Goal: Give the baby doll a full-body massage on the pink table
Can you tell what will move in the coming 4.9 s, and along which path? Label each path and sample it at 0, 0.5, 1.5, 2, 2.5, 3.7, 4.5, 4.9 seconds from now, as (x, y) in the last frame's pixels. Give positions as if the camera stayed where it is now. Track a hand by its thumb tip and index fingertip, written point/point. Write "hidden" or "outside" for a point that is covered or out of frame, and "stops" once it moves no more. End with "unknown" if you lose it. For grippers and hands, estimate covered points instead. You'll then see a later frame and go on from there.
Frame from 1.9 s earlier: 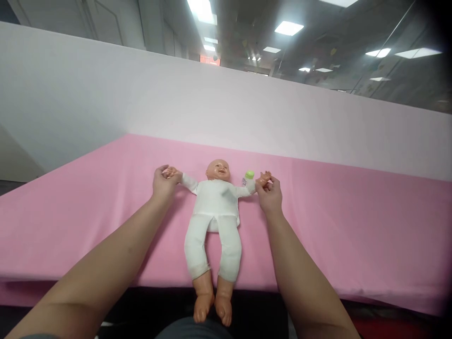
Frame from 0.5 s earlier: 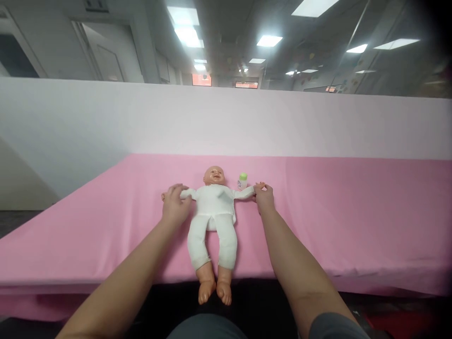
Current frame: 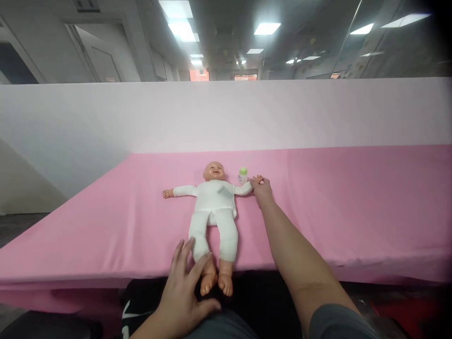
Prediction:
left hand: (214, 304)/(208, 257) (198, 270)/(198, 241) (200, 202)/(198, 192) (185, 255)/(185, 233) (195, 224)/(191, 205) (181, 272)/(174, 249) (205, 213)/(199, 198) (185, 275)/(180, 248)

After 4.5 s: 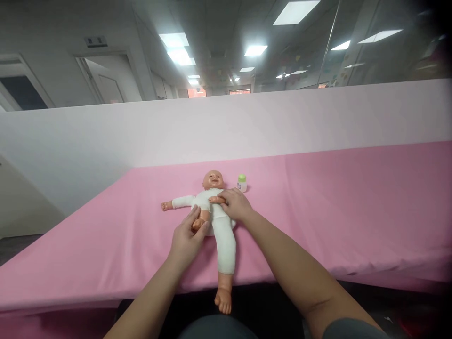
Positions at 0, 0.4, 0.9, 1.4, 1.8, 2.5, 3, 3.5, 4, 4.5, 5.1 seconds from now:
left hand: (205, 223)/(198, 207) (185, 292)/(180, 262) (182, 272)/(178, 249) (203, 219)/(200, 209) (190, 254)/(189, 238) (182, 257)/(181, 240) (200, 224)/(200, 213) (183, 288)/(185, 270) (196, 238)/(194, 223) (201, 232)/(200, 218) (184, 299)/(187, 280)
right hand: (221, 201)/(219, 201) (253, 187)/(258, 183) (242, 187)/(245, 180) (219, 201)/(215, 198) (233, 190)/(235, 180) (239, 188)/(243, 178) (221, 200)/(219, 196) (254, 195)/(262, 189) (225, 196)/(225, 188) (229, 195)/(227, 188) (253, 195)/(261, 189)

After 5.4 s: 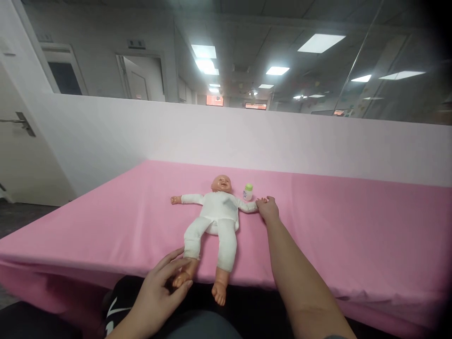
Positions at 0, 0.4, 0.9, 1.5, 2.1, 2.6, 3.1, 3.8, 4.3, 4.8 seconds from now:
left hand: (186, 278)/(191, 260) (197, 232)/(196, 221) (207, 215)/(206, 205) (177, 269)/(175, 252) (201, 223)/(198, 212) (211, 215)/(209, 207) (186, 281)/(190, 257) (193, 184)/(192, 184) (186, 196)/(184, 195) unknown
right hand: (258, 201)/(268, 196) (232, 198)/(235, 192) (229, 203)/(224, 195) (258, 202)/(266, 198) (227, 199)/(225, 197) (231, 201)/(230, 197) (260, 201)/(267, 195) (253, 200)/(256, 193) (214, 311)/(218, 266) (226, 285)/(224, 261)

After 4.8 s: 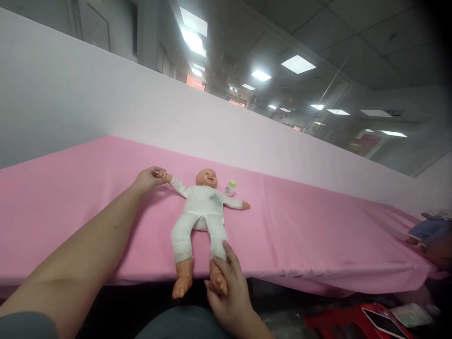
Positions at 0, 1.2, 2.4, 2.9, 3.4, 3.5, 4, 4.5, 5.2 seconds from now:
right hand: (212, 282)/(213, 259) (216, 262)/(213, 244) (211, 220)/(211, 209) (223, 274)/(219, 255) (218, 284)/(217, 261) (220, 271)/(219, 250) (208, 222)/(209, 211) (219, 264)/(217, 247) (219, 257)/(219, 239)

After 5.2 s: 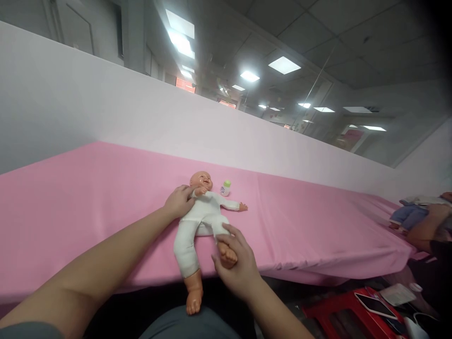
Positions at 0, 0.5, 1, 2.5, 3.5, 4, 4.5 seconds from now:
right hand: (218, 257)/(217, 239) (207, 224)/(207, 213) (218, 278)/(215, 259) (216, 255)/(215, 239) (208, 233)/(207, 220) (213, 247)/(213, 232) (213, 291)/(210, 272)

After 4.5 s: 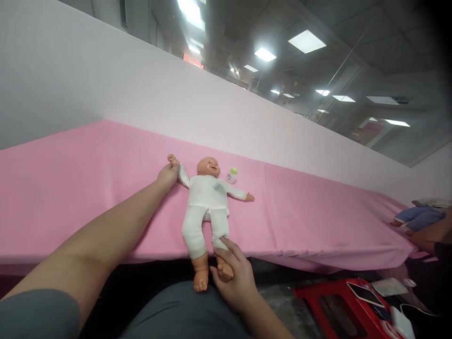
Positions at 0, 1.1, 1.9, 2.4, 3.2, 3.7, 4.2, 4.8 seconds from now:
left hand: (179, 161)/(180, 168) (192, 170)/(190, 171) (189, 168)/(187, 169) (202, 183)/(202, 175) unknown
right hand: (217, 268)/(214, 251) (216, 221)/(216, 208) (221, 247)/(221, 233) (214, 219)/(214, 208) (218, 267)/(215, 251) (218, 226)/(220, 211) (216, 231)/(216, 216) (218, 261)/(218, 241)

